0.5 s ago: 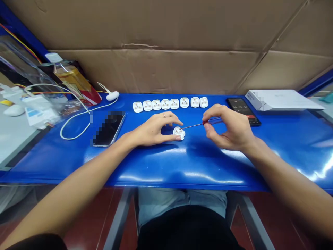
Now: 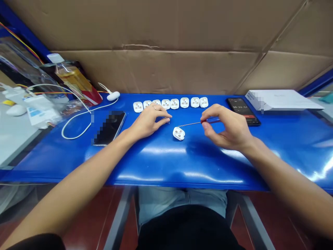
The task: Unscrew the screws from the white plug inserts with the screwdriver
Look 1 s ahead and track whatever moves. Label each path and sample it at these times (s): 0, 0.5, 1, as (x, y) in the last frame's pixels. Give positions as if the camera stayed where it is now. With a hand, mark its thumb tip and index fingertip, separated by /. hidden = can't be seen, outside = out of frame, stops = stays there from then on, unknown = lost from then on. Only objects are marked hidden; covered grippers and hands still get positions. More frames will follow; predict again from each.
thin screwdriver: (202, 122) (202, 129) (203, 129)
left hand: (172, 120)/(173, 119) (179, 134)/(181, 119) (181, 141)/(184, 129)

